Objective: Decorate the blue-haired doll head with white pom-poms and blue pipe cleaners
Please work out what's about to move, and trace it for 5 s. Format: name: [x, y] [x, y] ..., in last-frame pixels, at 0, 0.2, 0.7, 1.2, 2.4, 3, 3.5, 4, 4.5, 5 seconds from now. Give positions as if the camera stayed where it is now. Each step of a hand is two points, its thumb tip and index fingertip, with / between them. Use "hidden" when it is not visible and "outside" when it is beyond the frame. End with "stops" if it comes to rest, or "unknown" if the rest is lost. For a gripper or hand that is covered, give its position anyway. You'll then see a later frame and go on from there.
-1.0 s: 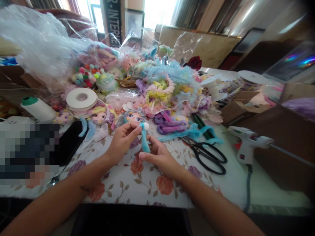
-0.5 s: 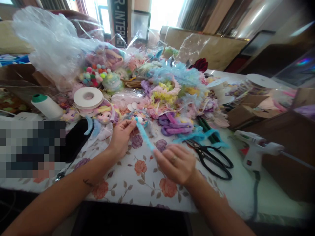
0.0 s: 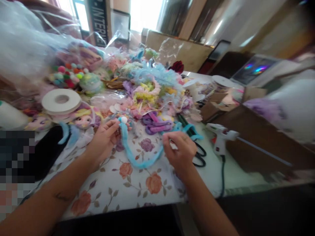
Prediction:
white hot glue gun: [221, 136] [221, 136] [224, 135] [168, 127] [157, 141] stops
left hand: [123, 121]/[121, 124] [128, 126]/[126, 128] [128, 127]/[126, 131] [124, 124]/[121, 128] [126, 125]/[122, 132] [127, 126]/[122, 133] [126, 126]/[122, 132] [127, 126]/[122, 133] [126, 125]/[122, 131] [125, 125]/[121, 130]
right hand: [165, 139]/[162, 139] [216, 141]/[215, 141] [213, 141]/[220, 146] [160, 140]/[156, 136] [152, 150]/[156, 161] [152, 149]/[156, 160] [152, 151]/[156, 163] stops

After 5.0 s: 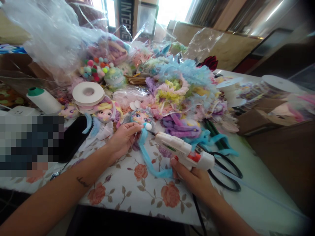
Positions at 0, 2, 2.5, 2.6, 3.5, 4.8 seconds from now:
blue pipe cleaner with white pom-pom: [157, 174] [166, 176] [165, 177] [164, 175] [152, 178] [155, 178]
white hot glue gun: [185, 151] [301, 164] [281, 163] stops
right hand: [172, 158]/[176, 174] [268, 160]/[269, 166] [258, 168]/[276, 189] [241, 162]/[245, 172] [147, 133]/[144, 134] [149, 132]/[148, 132]

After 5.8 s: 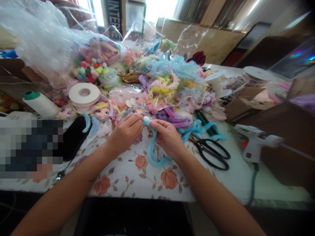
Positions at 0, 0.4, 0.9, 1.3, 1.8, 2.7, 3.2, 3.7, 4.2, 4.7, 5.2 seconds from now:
blue pipe cleaner with white pom-pom: [156, 163] [160, 158] [164, 151] [164, 151] [163, 155] [163, 158] [162, 159] [162, 160] stops
left hand: [142, 125]/[143, 131] [142, 125]/[141, 131] [143, 131]/[140, 135] [152, 133]/[148, 136] [149, 127]/[150, 127] [152, 136]/[151, 134] [153, 128]/[150, 126] [153, 128]/[151, 132] [154, 130]/[152, 131] [150, 127]/[152, 128] [151, 131]/[154, 130]
right hand: [150, 121]/[150, 126] [149, 123]/[154, 127] [149, 132]/[146, 127] [153, 137]/[152, 133] [160, 131]/[162, 128] [155, 137]/[157, 136] [154, 134]/[157, 134] [153, 137]/[156, 136] [153, 137]/[156, 134] [156, 136]/[151, 135] [156, 136]/[154, 136]

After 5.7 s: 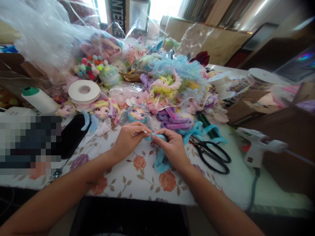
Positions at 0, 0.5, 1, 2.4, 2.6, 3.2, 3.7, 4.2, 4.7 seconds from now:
left hand: [150, 132]/[153, 134] [148, 128]/[149, 131] [149, 130]/[150, 133] [155, 135]/[153, 134] [156, 136]/[153, 133] [154, 136]/[150, 132] [151, 129]/[149, 130] [153, 136]/[156, 138] [153, 133]/[154, 132]
right hand: [151, 135]/[154, 136] [153, 139]/[149, 139] [154, 134]/[156, 136] [154, 134]/[157, 136] [154, 135]/[158, 136] [156, 134]/[160, 133] [158, 131]/[161, 131] [158, 130]/[160, 132] [155, 133]/[158, 134]

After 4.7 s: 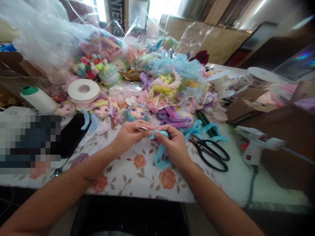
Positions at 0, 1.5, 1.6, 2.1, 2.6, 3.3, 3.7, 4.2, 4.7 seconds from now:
left hand: [153, 131]/[154, 130] [156, 140]/[151, 131] [157, 141]/[150, 134] [154, 132]/[150, 131] stops

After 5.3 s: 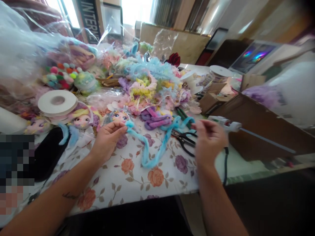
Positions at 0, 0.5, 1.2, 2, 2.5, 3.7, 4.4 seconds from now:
blue pipe cleaner with white pom-pom: [149, 164] [146, 164] [138, 154] stops
white hot glue gun: [225, 125] [224, 126] [158, 141] stops
left hand: [128, 127]/[125, 127] [126, 124]/[123, 124] [123, 122]/[119, 122] [128, 126]/[125, 126] [128, 126]/[125, 126] [127, 126]/[124, 126] [126, 124]/[122, 125]
right hand: [199, 124]/[200, 123] [213, 129]/[221, 134] [148, 150]/[144, 153] [147, 148]/[146, 157] [147, 149]/[147, 159] stops

